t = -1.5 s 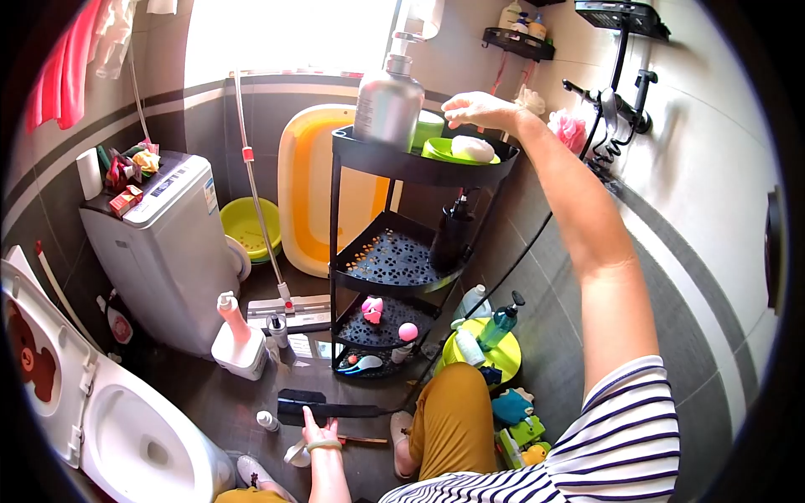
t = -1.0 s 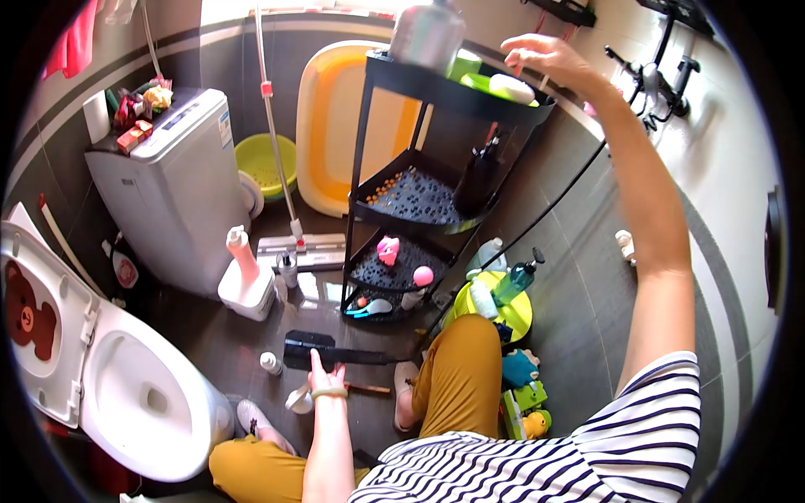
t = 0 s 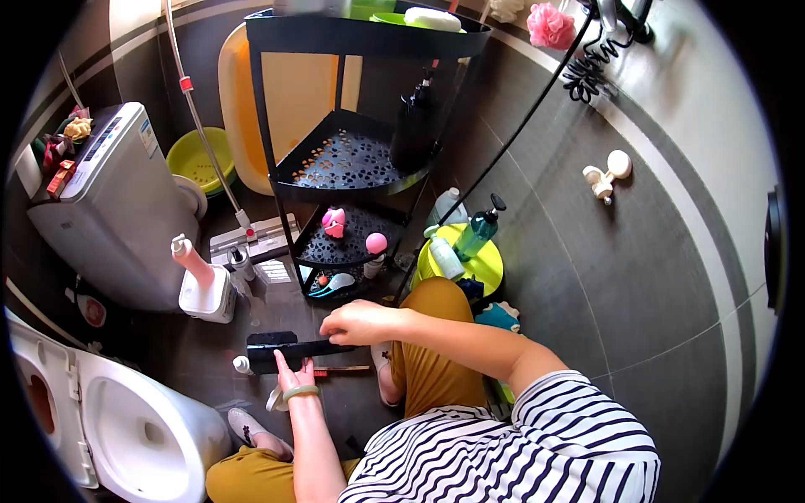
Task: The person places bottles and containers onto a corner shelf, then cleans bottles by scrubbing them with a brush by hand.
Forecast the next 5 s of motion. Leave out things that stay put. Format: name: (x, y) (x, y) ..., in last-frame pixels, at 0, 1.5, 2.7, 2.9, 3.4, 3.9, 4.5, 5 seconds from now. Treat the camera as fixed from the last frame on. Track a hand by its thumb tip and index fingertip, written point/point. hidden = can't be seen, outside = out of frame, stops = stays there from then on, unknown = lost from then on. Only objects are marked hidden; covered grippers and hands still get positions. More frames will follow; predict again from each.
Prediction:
black handheld shower head: (284, 351) (307, 344) (309, 350) stops
green lidded jar: (372, 8) (372, 8) (372, 8) (372, 8) (372, 8) (364, 22) (364, 17) outside
left hand: (262, 330)/(271, 331) (276, 332)/(288, 335) (275, 217)/(270, 199) (335, 82)/(344, 35) (368, 65)/(391, 9) (371, 58)/(397, 9) (374, 48)/(395, 7) (390, 12)/(392, 7)
right hand: (325, 321)/(316, 314) (327, 306)/(318, 299) (486, 165)/(471, 148) (518, 51)/(507, 37) outside (317, 12)/outside (320, 13)/outside outside

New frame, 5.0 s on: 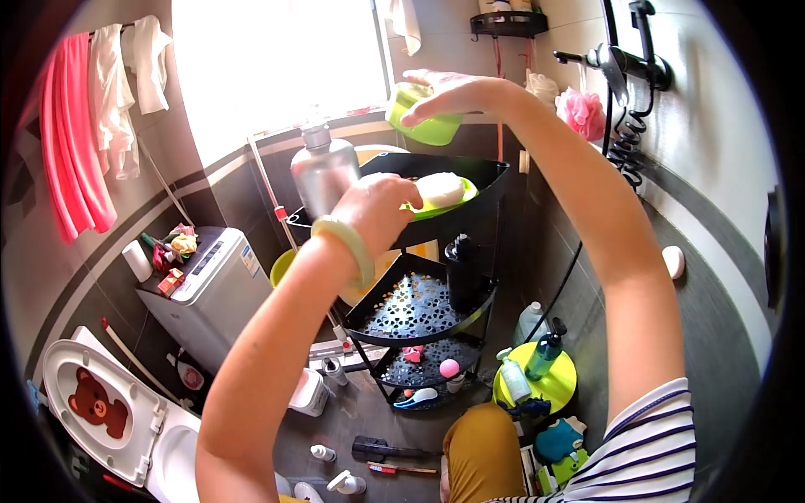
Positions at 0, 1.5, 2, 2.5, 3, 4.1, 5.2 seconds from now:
green lidded jar: (424, 114) (452, 181) hidden hidden hidden hidden hidden
green soap dish with white soap: (439, 196) (401, 194) hidden hidden hidden hidden hidden
white spray bottle: (347, 484) (347, 484) (347, 484) (347, 484) (347, 484) (346, 470) (366, 494)
left hand: (397, 192)/(400, 185) (383, 161)/(370, 155) (304, 418)/(300, 404) (257, 419)/(250, 405) stops
right hand: (398, 109)/(399, 65) (433, 135)/(422, 118) (370, 372)/(359, 362) (373, 420)/(369, 415) (364, 432)/(359, 426) (321, 454)/(320, 447) (348, 484)/(346, 476)

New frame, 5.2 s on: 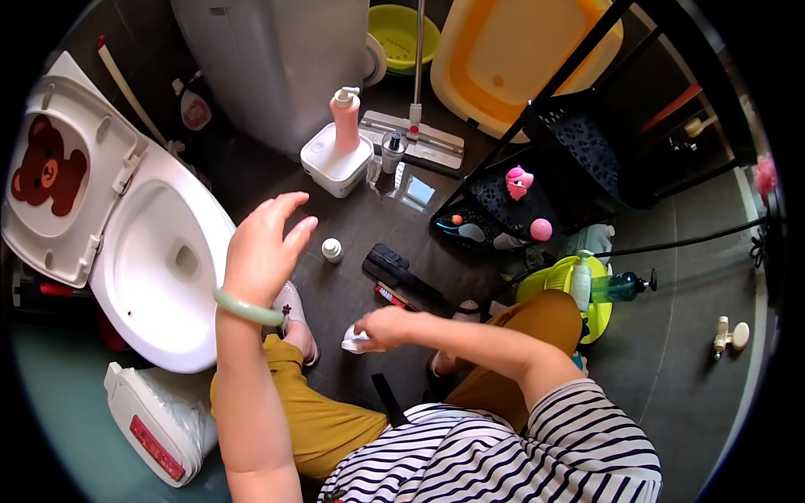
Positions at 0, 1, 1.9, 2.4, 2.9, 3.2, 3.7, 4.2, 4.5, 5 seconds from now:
white bottle with dark pump top: (392, 152) (397, 178) (366, 299) (414, 273) (477, 222) hidden hidden hidden hidden hidden
left hand: (297, 202)/(289, 177) (316, 222)/(317, 191) (311, 222)/(305, 194) unknown
right hand: (353, 328)/(351, 314) (393, 154)/(396, 150) (402, 273)/(403, 280) (439, 244)/(440, 247) (485, 202)/(488, 204) (487, 185)/(489, 186) (504, 184)/(504, 183) (436, 204)/(434, 200) (357, 113)/(376, 89) (327, 99)/(352, 78)

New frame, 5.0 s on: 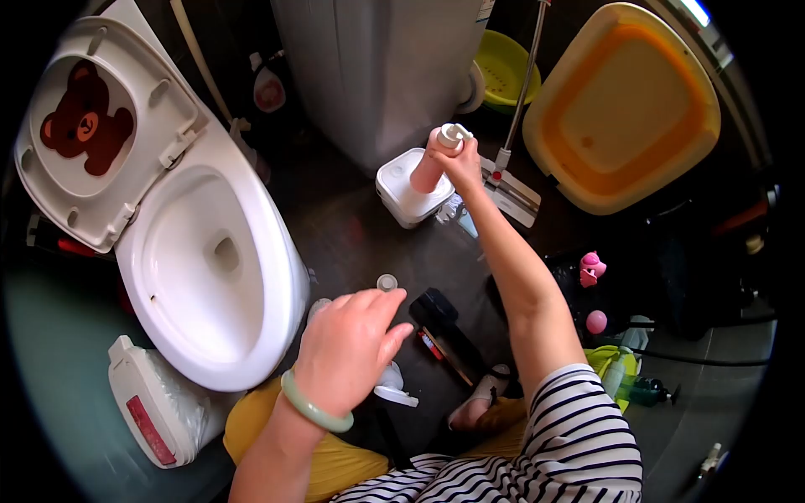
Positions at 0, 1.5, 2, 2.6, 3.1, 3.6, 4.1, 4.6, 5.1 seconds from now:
pink bottle with white nozzle: (434, 161) (408, 304) (409, 309) (408, 301) (385, 324) (413, 323) (450, 320) (421, 310) (426, 314)
wooden scrub brush: (441, 355) (441, 355) (441, 355) (433, 358) (423, 363) (438, 352) (486, 324) (452, 383) (455, 382)
left hand: (393, 314)/(391, 280) (427, 293)/(408, 259) (424, 290)/(408, 263) (424, 269)/(408, 246) (377, 290)/(399, 278) (412, 306)/(414, 276) (420, 275)/(458, 284) (386, 268)/(416, 286) (400, 270)/(435, 295)
right hand: (420, 133)/(450, 116) (451, 333)/(455, 320) (450, 335)/(456, 320) (438, 348)/(441, 340) (423, 359)/(426, 352) (429, 340)/(426, 337) (481, 327)/(491, 295) (459, 385)/(456, 365) (463, 382)/(458, 359)

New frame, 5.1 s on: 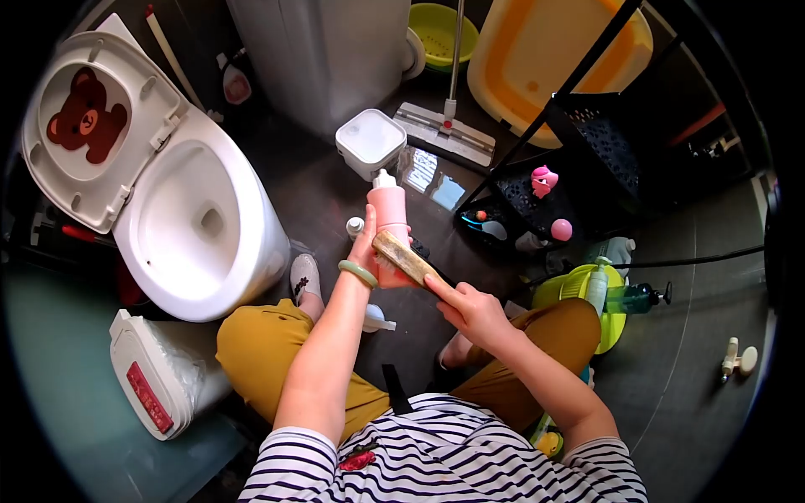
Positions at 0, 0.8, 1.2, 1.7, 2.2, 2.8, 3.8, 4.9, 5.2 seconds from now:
pink bottle with white nozzle: (391, 233) (407, 237) (406, 237) (405, 233) (404, 236) (407, 240) (392, 240) (400, 242) (401, 251)
wooden scrub brush: (414, 265) (421, 191) (422, 231) (425, 241) (432, 257) (421, 244) (421, 269) (423, 275) (426, 195)
left hand: (355, 185)/(393, 207) (373, 184)/(405, 195) (367, 184)/(405, 195) (366, 182)/(401, 195) (371, 182)/(406, 197) (373, 183)/(407, 195) (358, 187)/(395, 201) (369, 188)/(401, 196) (370, 194)/(399, 202)
right hand: (434, 285)/(420, 256) (431, 210)/(426, 179) (445, 252)/(434, 222) (447, 262)/(435, 231) (452, 280)/(439, 250) (446, 266)/(433, 235) (449, 292)/(435, 262) (454, 296)/(440, 268) (442, 215)/(436, 184)

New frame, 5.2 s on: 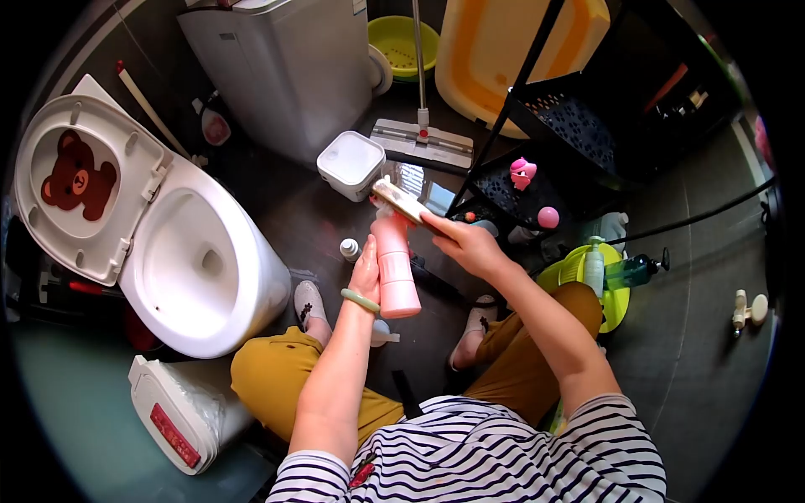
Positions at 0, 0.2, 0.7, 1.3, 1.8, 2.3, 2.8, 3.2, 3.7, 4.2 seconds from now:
pink bottle with white nozzle: (395, 263) (394, 257) (407, 259) (407, 254) (404, 251) (406, 245) (403, 230) (413, 236) (382, 265) (383, 271)
wooden scrub brush: (409, 206) (413, 282) (434, 176) (447, 222) (425, 221) (417, 212) (417, 196) (446, 232) (418, 219) (411, 214)
left hand: (357, 213)/(386, 216) (357, 211)/(387, 217) (400, 230)/(385, 205) (400, 223)/(373, 201) (409, 227)/(380, 199) (409, 219)/(377, 189) (414, 221)/(377, 187) (422, 225)/(392, 197) (409, 233)/(390, 209) (407, 225)/(389, 205)
right hand: (428, 222)/(417, 194) (449, 296)/(428, 273) (455, 206)/(446, 169) (466, 241)/(456, 213) (444, 243)/(435, 211) (438, 239)/(432, 205) (431, 217)/(427, 186) (447, 255)/(451, 224) (432, 239)/(422, 212) (424, 235)/(414, 205)

